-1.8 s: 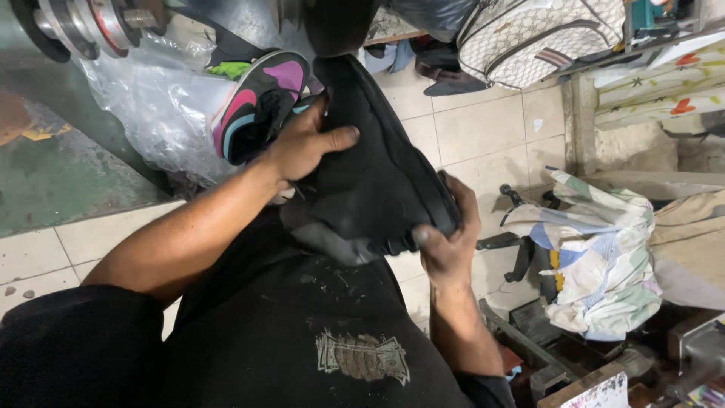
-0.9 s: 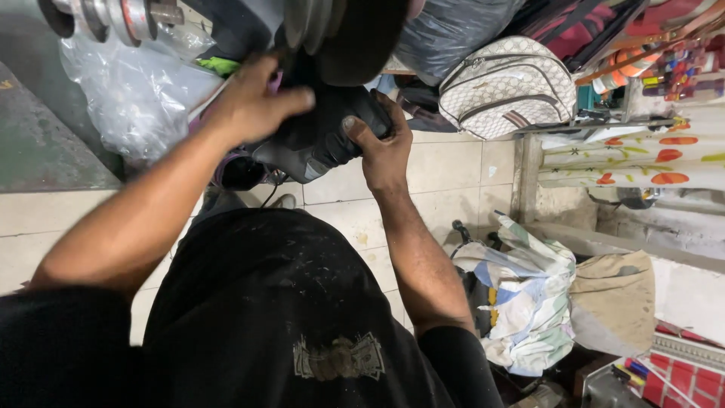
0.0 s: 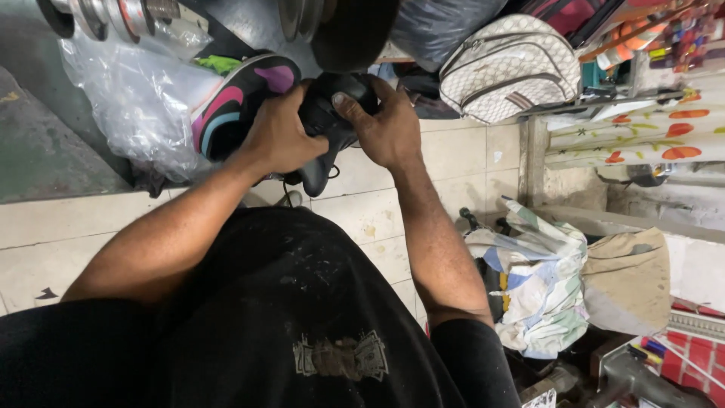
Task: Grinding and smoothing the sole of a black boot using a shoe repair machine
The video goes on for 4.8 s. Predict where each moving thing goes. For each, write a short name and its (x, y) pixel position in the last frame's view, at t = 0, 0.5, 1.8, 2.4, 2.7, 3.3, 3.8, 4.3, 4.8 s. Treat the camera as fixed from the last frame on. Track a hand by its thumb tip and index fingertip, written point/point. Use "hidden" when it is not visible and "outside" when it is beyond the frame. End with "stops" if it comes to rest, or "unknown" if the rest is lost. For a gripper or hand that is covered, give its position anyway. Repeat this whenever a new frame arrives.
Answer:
black lace-up boot: (328, 122) (328, 126) (364, 179) (338, 124) (328, 127) (329, 136) (326, 155) (310, 116) (323, 122)
left hand: (324, 141)/(322, 96) (302, 132)/(303, 105) (281, 144)/(294, 136) (276, 96)/(288, 101) (288, 125)/(292, 125) (339, 173)/(311, 115) (339, 141)/(326, 111) (301, 71)/(302, 71) (315, 89)/(307, 87)
right hand: (337, 98)/(361, 82) (372, 181)/(386, 137) (400, 249)/(448, 214) (381, 170)/(431, 133) (358, 145)/(392, 106) (331, 123)/(355, 103) (400, 217)/(374, 164) (378, 144)/(386, 102) (382, 147)/(396, 98)

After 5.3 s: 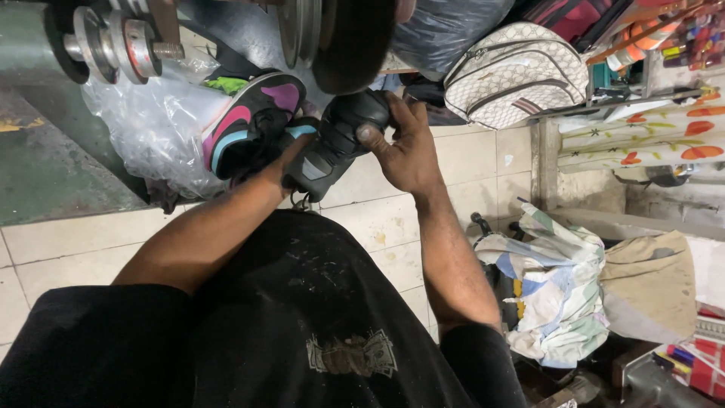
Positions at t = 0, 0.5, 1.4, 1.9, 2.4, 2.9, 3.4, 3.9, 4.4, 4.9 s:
black lace-up boot: (338, 138) (326, 151) (356, 134) (316, 140) (274, 168) (281, 266) outside outside outside outside
left hand: (353, 118)/(352, 125) (299, 129)/(309, 137) (311, 106)/(305, 100) (268, 136)/(273, 148) (229, 189)/(244, 197) (223, 285)/(247, 275) outside outside outside outside
right hand: (361, 131)/(385, 95) (338, 170)/(341, 120) (411, 191)/(405, 125) (351, 153)/(375, 109) (296, 162)/(314, 130) (319, 262)/(344, 211) outside (28, 405)/outside outside outside

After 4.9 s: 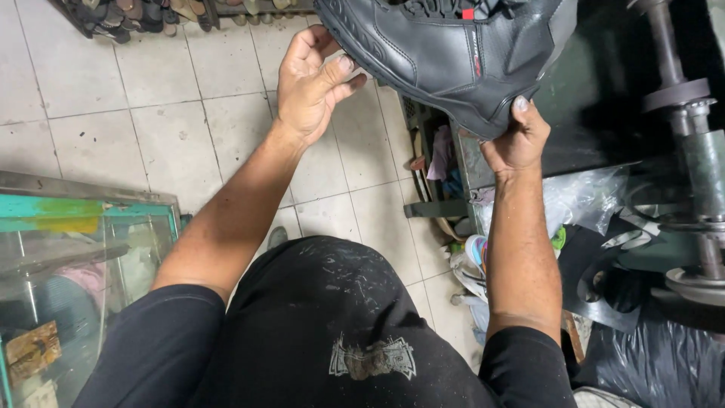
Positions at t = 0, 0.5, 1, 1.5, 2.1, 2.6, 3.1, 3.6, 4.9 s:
black lace-up boot: (459, 48) (454, 93) (473, 88) (434, 109) (462, 71) (513, 80) (565, 80) (584, 83) (600, 97)
left hand: (350, 60)/(337, 34) (359, 82)/(354, 38) (395, 53)/(399, 24) (437, 62)/(449, 47) (496, 53)/(514, 79) (524, 54)/(537, 88) (566, 64)/(589, 80) (597, 55)/(605, 87) (618, 68)/(622, 95)
right hand: (514, 104)/(494, 79) (514, 136)/(521, 98) (494, 158)/(509, 129) (373, 194)/(383, 191) (526, 86)/(543, 104) (552, 98)/(564, 120) (594, 97)/(603, 121) (608, 105)/(613, 127) (634, 107)/(635, 124)

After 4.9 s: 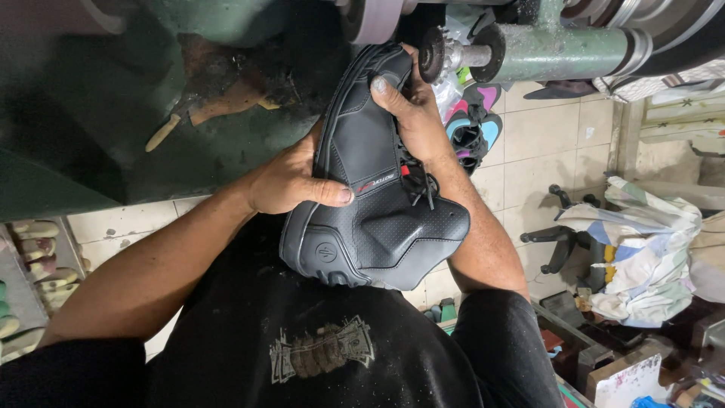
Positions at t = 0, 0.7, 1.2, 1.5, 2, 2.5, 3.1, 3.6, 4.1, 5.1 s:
black lace-up boot: (365, 176) (369, 173) (365, 182) (366, 178) (367, 174) (361, 174) (351, 180) (345, 185) (352, 176) (361, 162)
left hand: (347, 197)/(362, 121) (353, 195)/(364, 114) (347, 209)/(358, 125) (350, 201)/(360, 126) (353, 192)/(369, 122) (341, 177)/(368, 122) (329, 196)/(357, 122) (320, 209)/(350, 137) (327, 181)/(362, 143) (343, 154)/(374, 119)
right hand: (378, 83)/(391, 48) (381, 81)/(390, 47) (375, 91)/(385, 50) (378, 86)/(390, 48) (382, 78)/(389, 52) (384, 72)/(386, 60) (374, 83)/(387, 58) (364, 93)/(387, 56) (378, 76)/(389, 62) (393, 67)/(396, 50)

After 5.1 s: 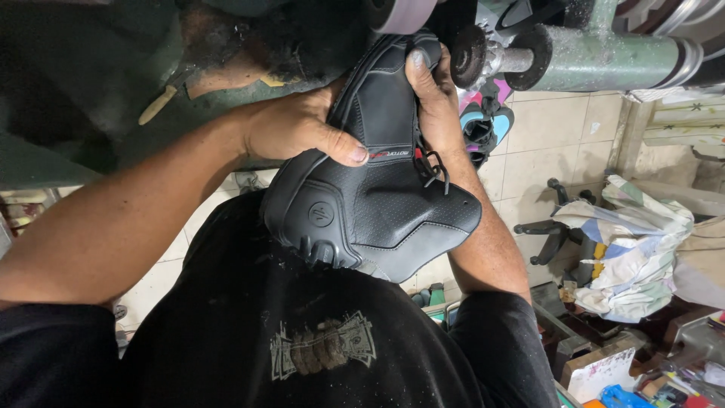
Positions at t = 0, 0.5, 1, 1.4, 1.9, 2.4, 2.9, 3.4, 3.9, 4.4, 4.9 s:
black lace-up boot: (374, 161) (379, 156) (363, 174) (357, 189) (366, 182) (378, 161) (382, 149) (363, 177) (298, 256) (298, 310) (389, 345)
left hand: (360, 158)/(393, 118) (370, 150)/(397, 113) (345, 189)/(378, 103) (337, 218)/(369, 118) (350, 204)/(378, 110) (366, 149)/(400, 113) (381, 128)/(397, 120) (344, 191)/(376, 105) (273, 317)/(284, 170) (273, 328)/(281, 259) (372, 381)/(358, 304)
right hand: (416, 58)/(419, 38) (421, 56)/(418, 42) (404, 76)/(412, 44) (392, 93)/(408, 46) (402, 83)/(417, 41) (421, 57)/(416, 46) (430, 48)/(415, 34) (403, 75)/(409, 44) (327, 232)/(385, 120) (318, 371)/(367, 315) (447, 352)/(431, 289)

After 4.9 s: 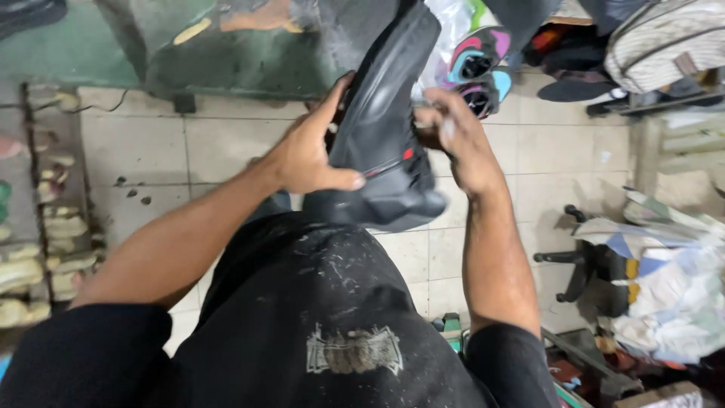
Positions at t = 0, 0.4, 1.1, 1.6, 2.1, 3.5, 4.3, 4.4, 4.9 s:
black lace-up boot: (379, 130) (455, 137) (526, 162) (517, 160) (520, 159) (424, 223) (455, 245) (460, 253) (465, 271)
left hand: (361, 181)/(349, 70) (449, 180)/(432, 125) (436, 157)/(420, 99) (437, 160)/(433, 118) (461, 184)/(466, 134) (466, 218)/(465, 157) (498, 263)/(495, 164) (523, 260)/(497, 167) (518, 265)/(514, 215)
right hand: (441, 127)/(426, 97) (453, 248)/(461, 190) (598, 203)/(563, 166) (605, 178)/(584, 145) (592, 166)/(576, 140) (515, 239)/(511, 184) (543, 228)/(550, 207) (544, 236)/(552, 216) (549, 269)/(566, 247)

